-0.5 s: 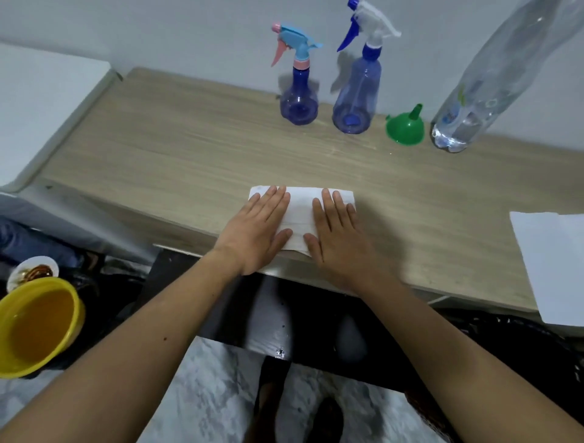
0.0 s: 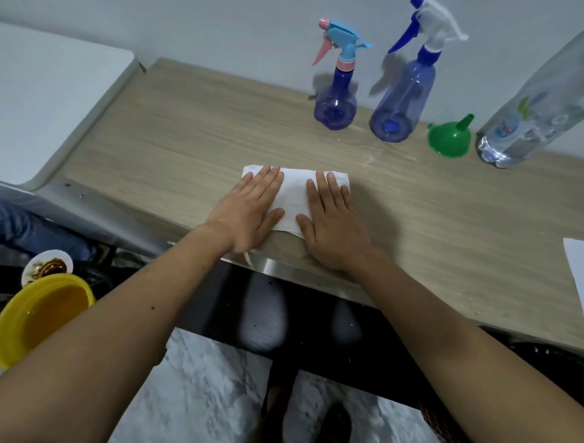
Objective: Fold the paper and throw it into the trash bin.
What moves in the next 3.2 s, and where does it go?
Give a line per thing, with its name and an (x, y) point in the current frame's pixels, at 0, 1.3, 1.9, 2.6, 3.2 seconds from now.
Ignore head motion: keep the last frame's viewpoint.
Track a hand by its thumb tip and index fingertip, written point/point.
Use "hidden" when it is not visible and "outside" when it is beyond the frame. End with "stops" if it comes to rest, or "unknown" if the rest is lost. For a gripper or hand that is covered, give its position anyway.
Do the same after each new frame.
folded white paper towel: (295, 198) (414, 181) (469, 231) (480, 316) outside
left hand: (280, 207)/(278, 172) (404, 190)/(400, 158) (458, 243)/(449, 206) (444, 319)/(462, 301) outside/(537, 440)
right hand: (302, 215)/(313, 182) (422, 197)/(435, 170) (481, 255)/(491, 223) (518, 352)/(509, 331) outside

